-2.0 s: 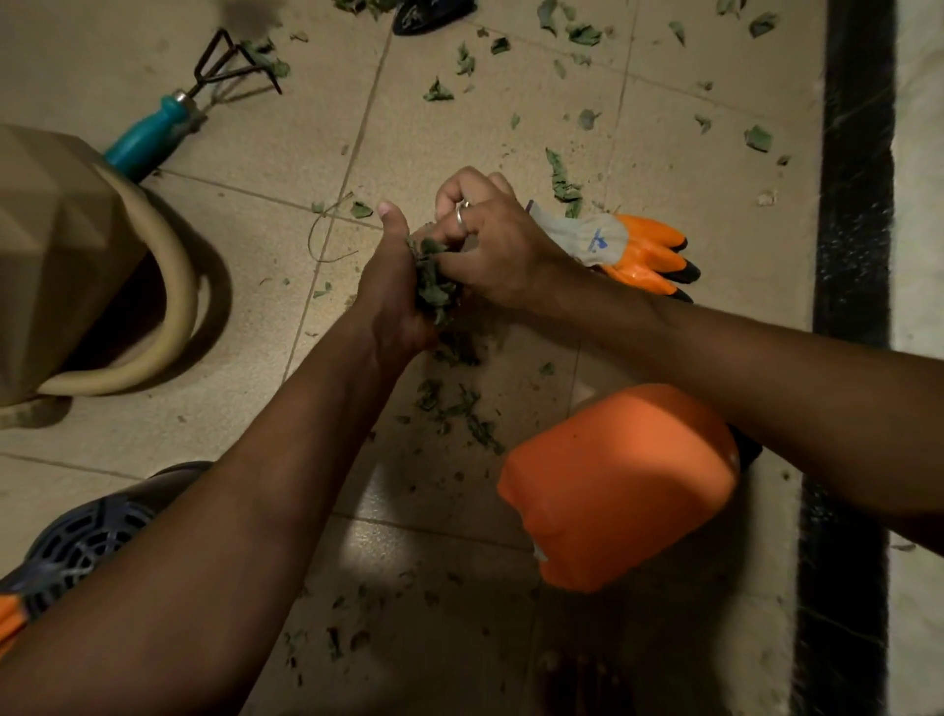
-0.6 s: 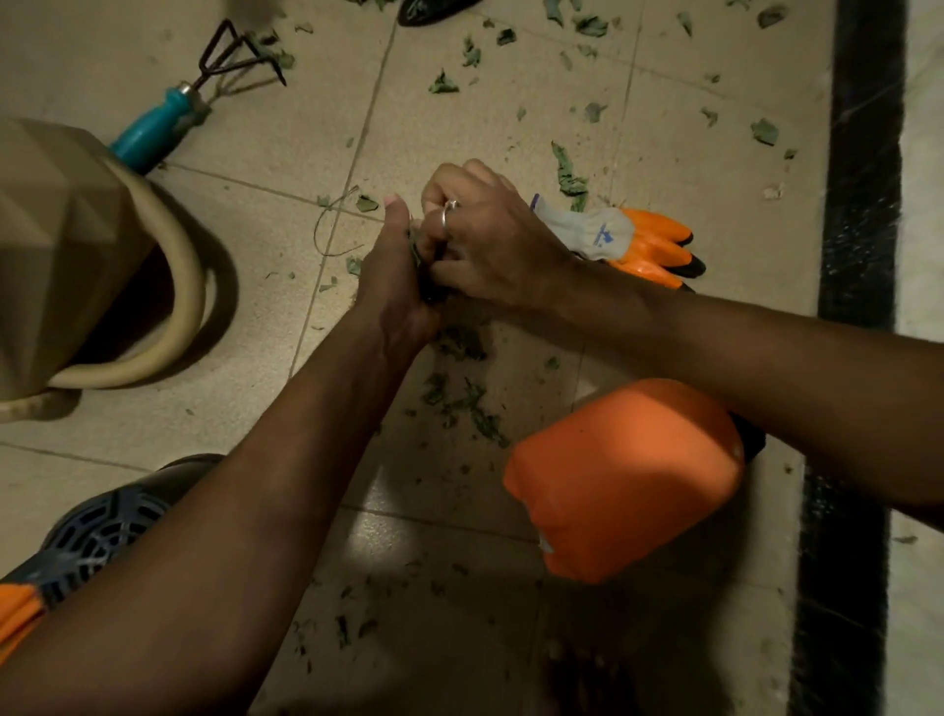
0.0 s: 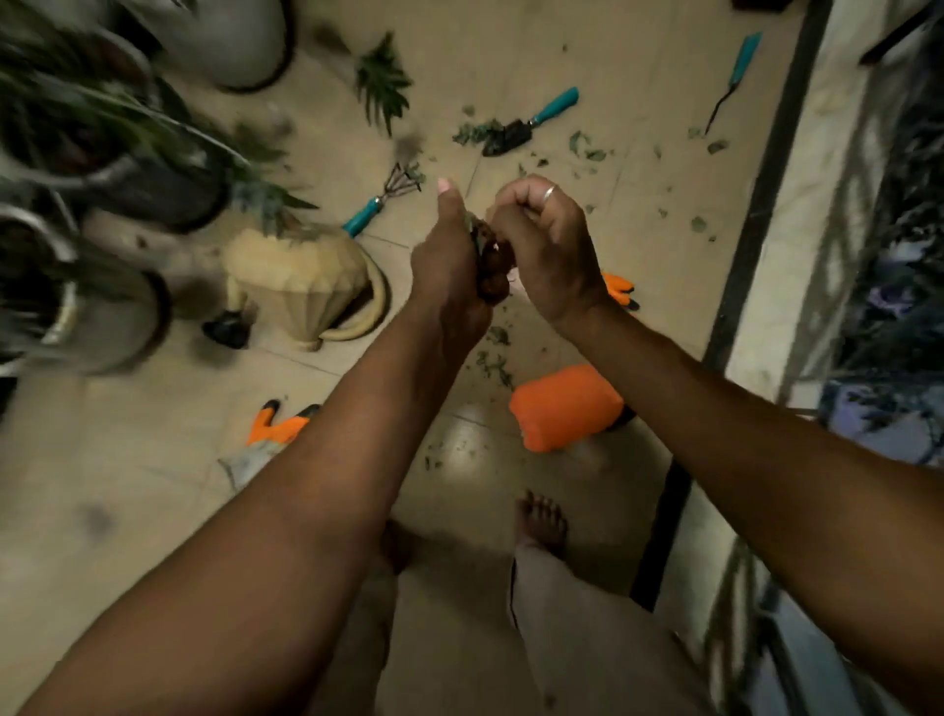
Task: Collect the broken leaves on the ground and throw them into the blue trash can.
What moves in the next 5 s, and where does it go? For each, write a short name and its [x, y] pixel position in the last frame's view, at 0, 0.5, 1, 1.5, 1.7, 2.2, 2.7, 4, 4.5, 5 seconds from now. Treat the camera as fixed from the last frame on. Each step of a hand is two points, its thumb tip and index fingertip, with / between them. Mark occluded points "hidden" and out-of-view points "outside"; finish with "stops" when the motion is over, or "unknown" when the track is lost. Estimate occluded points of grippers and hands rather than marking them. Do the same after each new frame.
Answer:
handful of torn green leaves: [481, 248] [181, 192] hidden hidden hidden hidden outside outside stops

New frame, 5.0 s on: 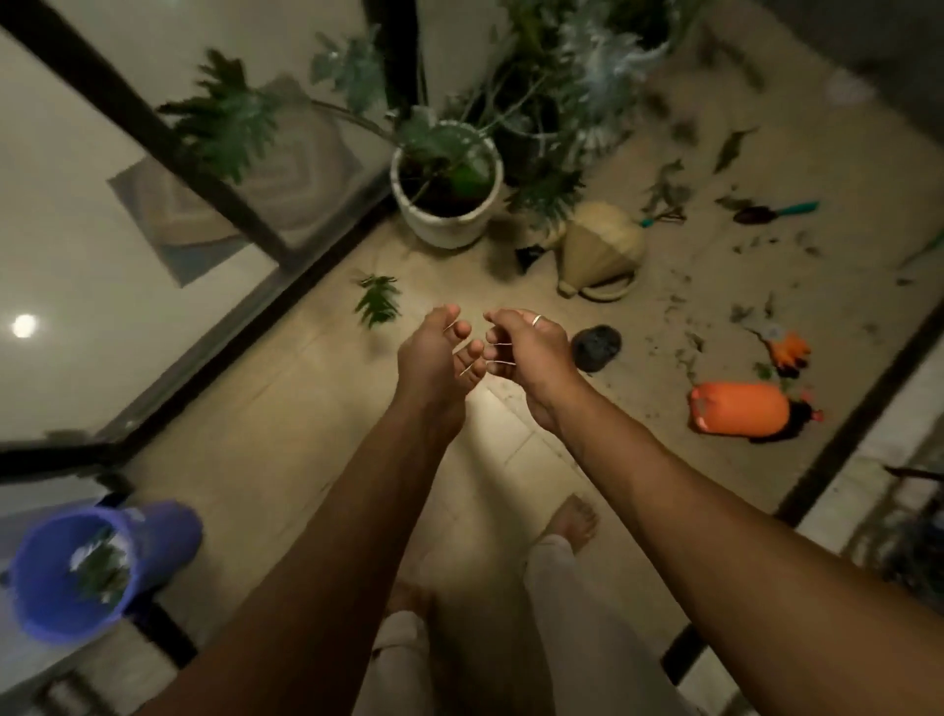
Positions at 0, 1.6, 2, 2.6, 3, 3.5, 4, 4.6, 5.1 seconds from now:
bunch of green leaf scraps: hidden hidden hidden [713, 341] [678, 336] [657, 341] [687, 329] [654, 318] [655, 321]
left hand: [453, 313]/[465, 314] [752, 352]/[758, 356] [738, 342]/[741, 348] [713, 317]/[715, 340] [678, 312]/[683, 335] [656, 320]/[663, 338] [679, 304]/[700, 321] [645, 290]/[655, 308] [649, 293]/[666, 309]

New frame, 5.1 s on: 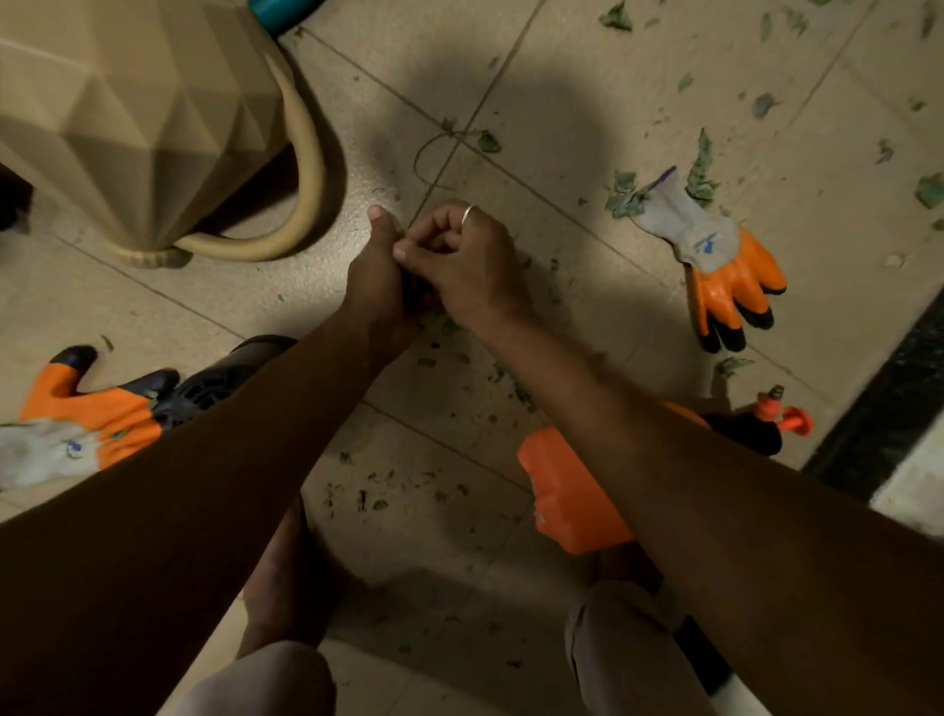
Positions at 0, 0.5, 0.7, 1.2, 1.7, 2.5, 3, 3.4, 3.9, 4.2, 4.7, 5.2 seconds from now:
bunch of green leaf scraps: [415, 288] [485, 274] [517, 276] [528, 276] [569, 271] [584, 248] [673, 241] [796, 230] [809, 154] outside outside outside
left hand: [374, 216]/[442, 244] [472, 217]/[494, 251] [503, 207]/[519, 257] [511, 207]/[535, 252] [547, 198]/[615, 240] [580, 179]/[587, 227] [656, 149]/[703, 221] [773, 153]/[789, 227] [785, 34]/[854, 122] outside outside outside

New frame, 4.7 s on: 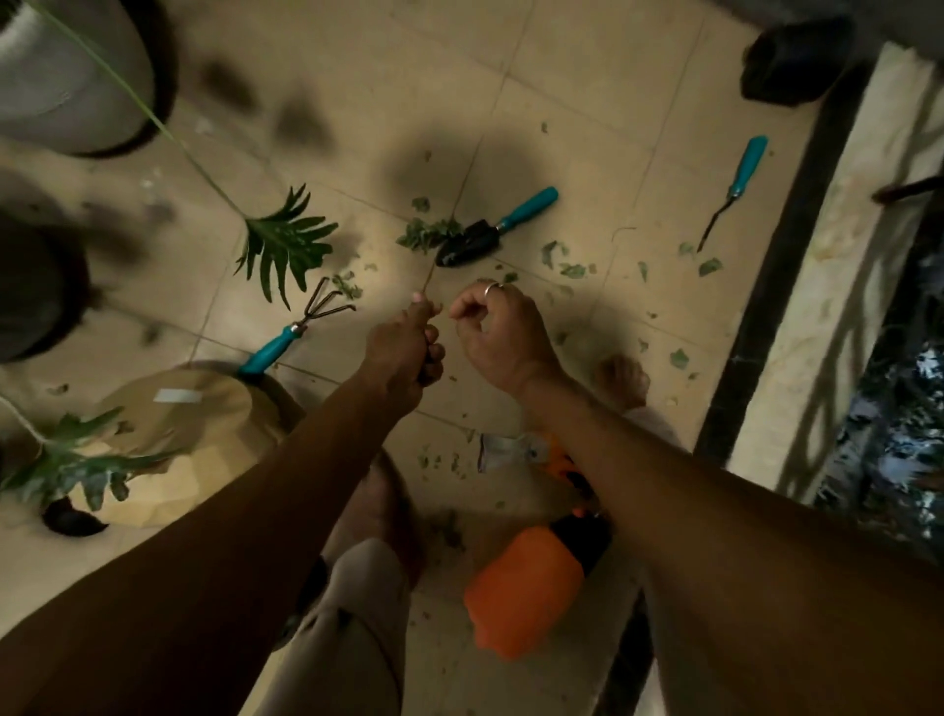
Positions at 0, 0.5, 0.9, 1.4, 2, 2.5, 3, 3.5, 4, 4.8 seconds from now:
bunch of green leaf scraps: [428, 351] [427, 344] [420, 343] [415, 303] [413, 295] [387, 324] [393, 313] [358, 346] [363, 361] [386, 321]
left hand: [417, 292]/[441, 314] [383, 300]/[416, 332] [384, 300]/[412, 329] [376, 264]/[408, 286] [375, 258]/[423, 268] [349, 283]/[378, 313] [349, 272]/[410, 279] [326, 306]/[357, 325] [320, 324]/[350, 346] [358, 279]/[381, 302]
right hand: [464, 317]/[451, 314] [452, 263]/[443, 254] [431, 238]/[429, 229] [442, 247]/[442, 234] [404, 288]/[408, 286] [405, 257]/[409, 265] [388, 306]/[375, 304] [364, 297]/[338, 274] [378, 302]/[373, 302] [418, 242]/[412, 236]

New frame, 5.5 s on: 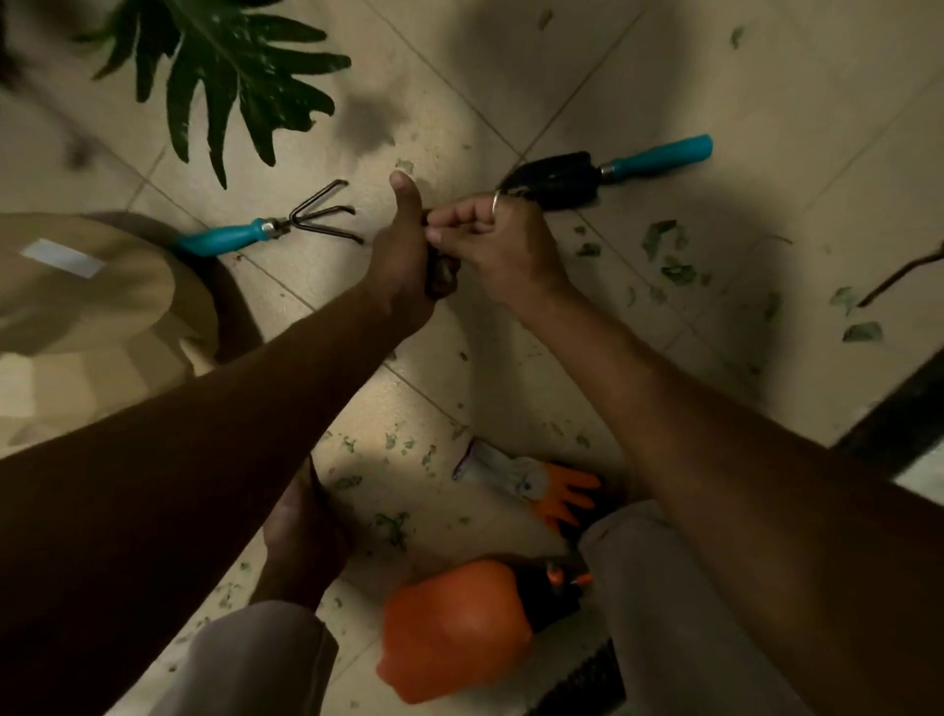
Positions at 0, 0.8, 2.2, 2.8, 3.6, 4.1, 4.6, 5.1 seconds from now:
bunch of green leaf scraps: [437, 258] [451, 331] [543, 343] [584, 326] [531, 340] [461, 356] [444, 333] [461, 336]
left hand: [388, 171]/[466, 221] [446, 255]/[467, 306] [549, 291]/[561, 328] [583, 270]/[604, 305] [532, 272]/[541, 324] [460, 291]/[470, 342] [426, 268]/[456, 315] [448, 256]/[468, 311]
right hand: [438, 232]/[435, 222] [499, 280]/[544, 227] [643, 280]/[645, 236] [597, 307]/[603, 288] [627, 350]/[649, 323] unknown

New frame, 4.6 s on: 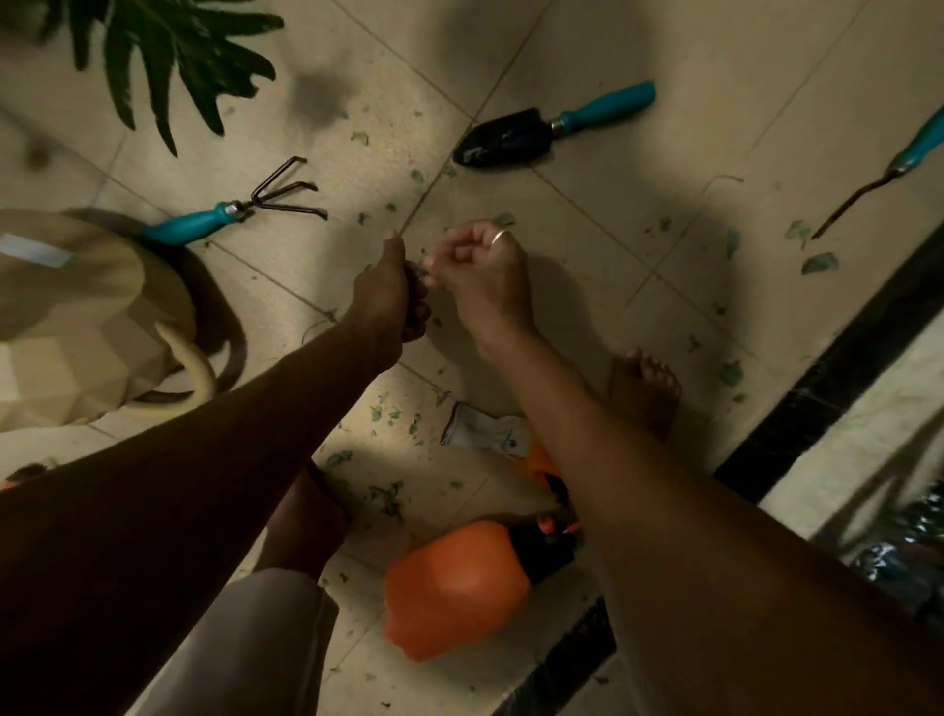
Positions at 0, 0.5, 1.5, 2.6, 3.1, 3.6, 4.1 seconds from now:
bunch of green leaf scraps: [413, 295] [429, 296] [587, 304] [704, 281] [690, 262] [701, 256] [701, 256]
left hand: [389, 233]/[423, 276] [408, 219]/[433, 271] [602, 224]/[608, 285] [733, 221]/[721, 275] [722, 202]/[704, 251] [729, 182]/[715, 254] [735, 192]/[716, 246]
right hand: [430, 260]/[444, 243] [477, 243]/[462, 222] [606, 287]/[648, 291] [750, 265]/[748, 253] [732, 255]/[747, 241] [724, 241]/[716, 239] [732, 281]/[737, 261]

